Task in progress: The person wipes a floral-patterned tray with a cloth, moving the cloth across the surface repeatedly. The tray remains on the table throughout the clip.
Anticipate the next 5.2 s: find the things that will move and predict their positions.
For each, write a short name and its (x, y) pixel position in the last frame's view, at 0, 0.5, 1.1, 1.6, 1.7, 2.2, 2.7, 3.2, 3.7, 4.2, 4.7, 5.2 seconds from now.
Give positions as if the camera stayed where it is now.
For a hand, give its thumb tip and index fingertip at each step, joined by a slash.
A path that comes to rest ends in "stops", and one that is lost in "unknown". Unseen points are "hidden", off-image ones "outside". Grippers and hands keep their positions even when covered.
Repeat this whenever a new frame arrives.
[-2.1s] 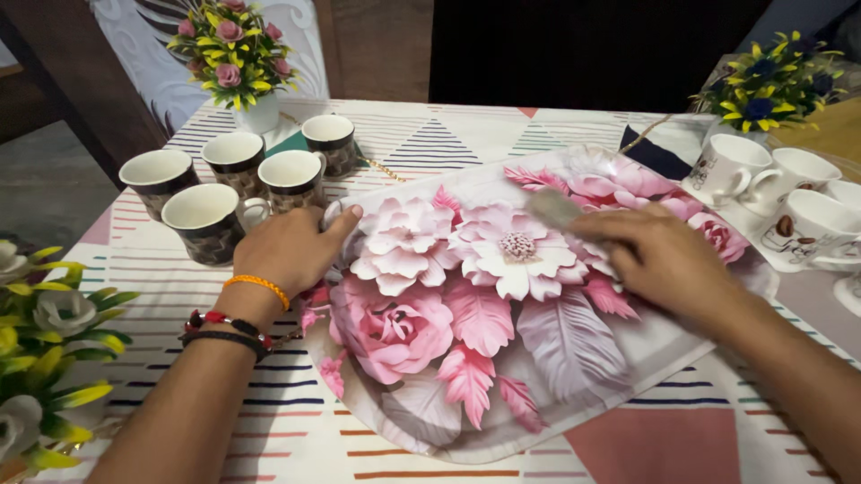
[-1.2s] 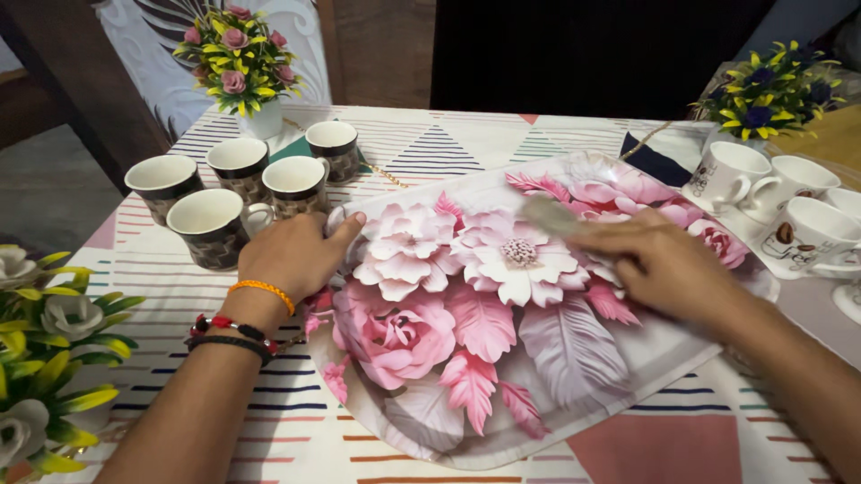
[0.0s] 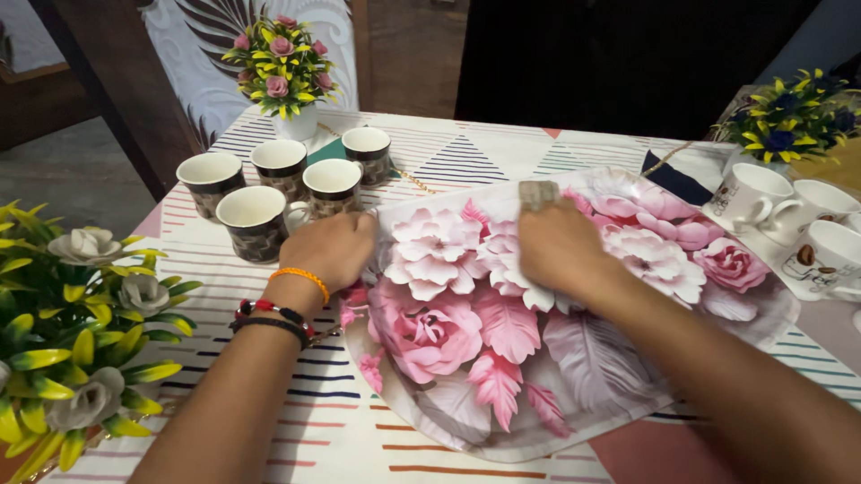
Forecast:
grey-beige striped cloth: (540, 196) (398, 284) (500, 435) (483, 405) (451, 393) (390, 235) (555, 179) (702, 241) (623, 355) (374, 437) (377, 225) (355, 215)
left hand: (363, 216)/(360, 238) (353, 191)/(348, 223) (362, 190)/(348, 225) (366, 200)/(356, 234) (364, 207)/(357, 221) (362, 210)/(354, 224) (370, 219)/(367, 233) (371, 218)/(362, 236) (368, 217)/(355, 237) (338, 188)/(352, 197) (327, 180)/(345, 204) (315, 178)/(354, 218)
right hand: (535, 249)/(535, 231) (428, 312)/(375, 259) (627, 420)/(550, 455) (560, 432)/(489, 435) (533, 423)/(451, 419) (457, 277)/(397, 250) (592, 218)/(554, 194) (732, 283)/(698, 256) (748, 407)/(659, 379) (435, 472)/(391, 455) (423, 227)/(382, 206) (383, 270)/(350, 241)

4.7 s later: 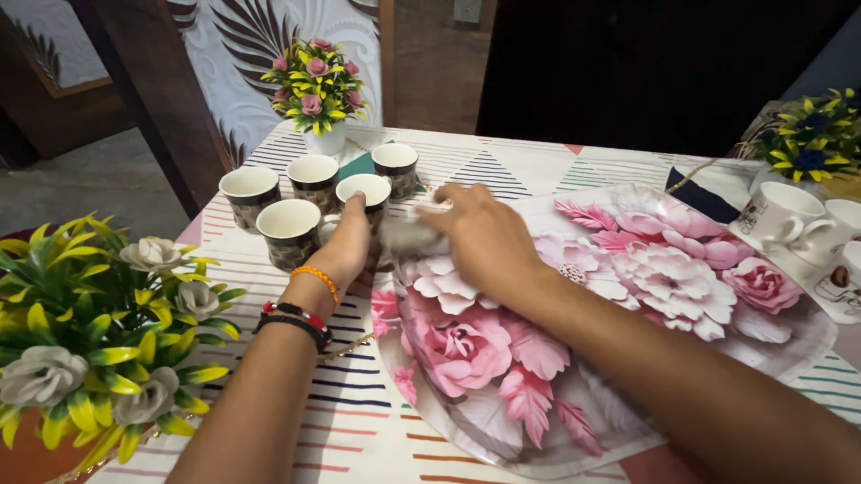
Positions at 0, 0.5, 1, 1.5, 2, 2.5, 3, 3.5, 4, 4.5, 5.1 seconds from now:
grey-beige striped cloth: (409, 235) (390, 225) (388, 340) (576, 428) (800, 267) (731, 230) (580, 176) (436, 223) (512, 219) (634, 198) (595, 199)
left hand: (360, 190)/(374, 213) (349, 188)/(383, 227) (375, 206)/(388, 225) (408, 243)/(395, 252) (401, 246)/(391, 235) (402, 245)/(392, 234) (401, 244)/(392, 238) (400, 245)/(391, 234) (411, 243)/(393, 238) stops
right hand: (454, 238)/(415, 217) (415, 280)/(384, 250) (447, 395)/(383, 368) outside/(587, 439) (841, 343)/(813, 289) (747, 249)/(738, 225) (593, 204)/(585, 186) (487, 259)/(447, 229) (555, 246)/(509, 226) (647, 211)/(631, 199) (620, 220)/(594, 194)

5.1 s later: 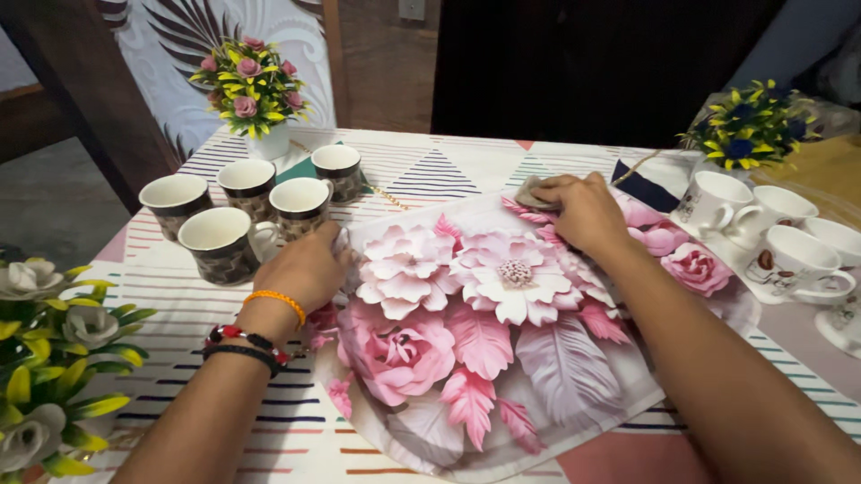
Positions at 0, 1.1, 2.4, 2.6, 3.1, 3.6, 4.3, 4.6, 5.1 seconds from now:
grey-beige striped cloth: (537, 195) (578, 180) (614, 181) (601, 178) (553, 182) (513, 202) (609, 208) (642, 231) (715, 300)
right hand: (562, 215)/(536, 190) (586, 212)/(577, 185) (618, 207)/(608, 187) (603, 204)/(595, 187) (568, 204)/(548, 181) (545, 219)/(508, 202) (633, 226)/(611, 210) (684, 250)/(646, 231) (748, 304)/(717, 304)

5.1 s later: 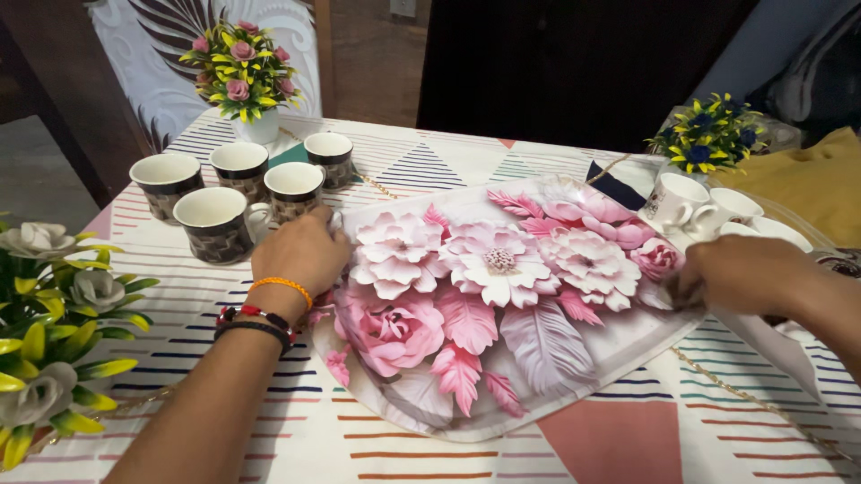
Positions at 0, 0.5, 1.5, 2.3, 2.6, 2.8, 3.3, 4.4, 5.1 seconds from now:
grey-beige striped cloth: (679, 289) (587, 356) (562, 274) (508, 266) (549, 294) (554, 267) (538, 261) (525, 257) (530, 264)
left hand: (341, 234)/(328, 224) (338, 232)/(329, 223) (355, 213)/(328, 229) (348, 238)/(327, 226) stops
right hand: (708, 292)/(681, 294) (624, 363)/(586, 357) (558, 276)/(535, 245) (551, 285)/(494, 261) (603, 306)/(534, 302) (592, 289)/(535, 266) (566, 293)/(520, 271) (558, 286)/(514, 269) (557, 290)/(520, 270)

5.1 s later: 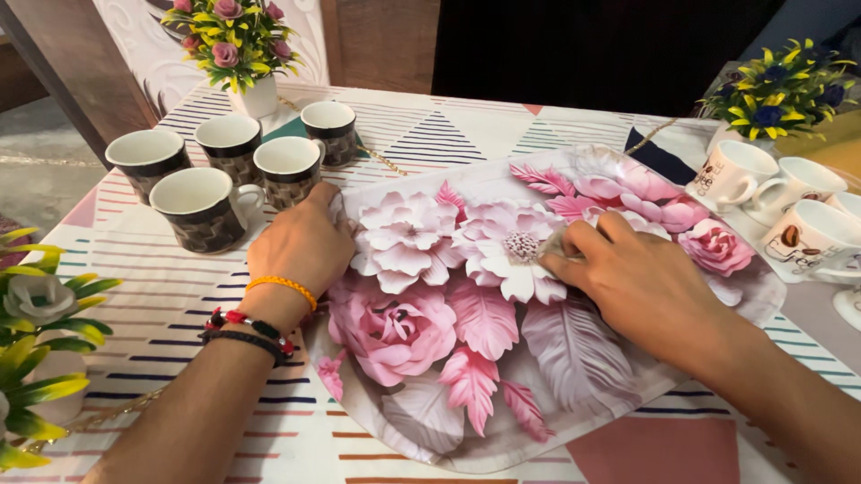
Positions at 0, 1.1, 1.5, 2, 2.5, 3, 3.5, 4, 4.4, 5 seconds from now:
grey-beige striped cloth: (556, 249) (659, 272) (649, 274) (555, 244) (577, 252) (564, 246) (570, 277) (578, 229) (563, 248) (600, 263)
right hand: (588, 280)/(543, 256) (650, 263)/(604, 230) (643, 262)/(601, 236) (600, 273)/(534, 260) (620, 291)/(557, 267) (595, 279)/(549, 255) (615, 311)/(554, 291) (601, 264)/(560, 238) (601, 288)/(543, 262) (631, 294)/(578, 269)

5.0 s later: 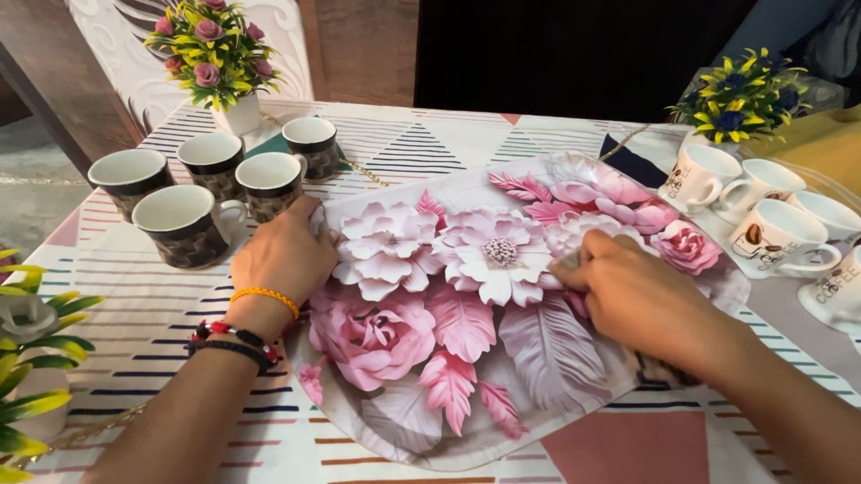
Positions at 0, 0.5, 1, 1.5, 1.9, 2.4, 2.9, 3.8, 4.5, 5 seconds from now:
grey-beige striped cloth: (569, 263) (474, 280) (562, 230) (453, 300) (536, 225) (535, 238) (534, 240) (532, 236) (522, 243) (491, 262)
right hand: (598, 291)/(550, 270) (537, 314)/(463, 297) (585, 266)/(543, 228) (540, 328)/(459, 328) (579, 274)/(530, 240) (579, 281)/(519, 263) (581, 284)/(510, 259) (577, 295)/(518, 243) (533, 291)/(516, 233) (549, 291)/(481, 268)

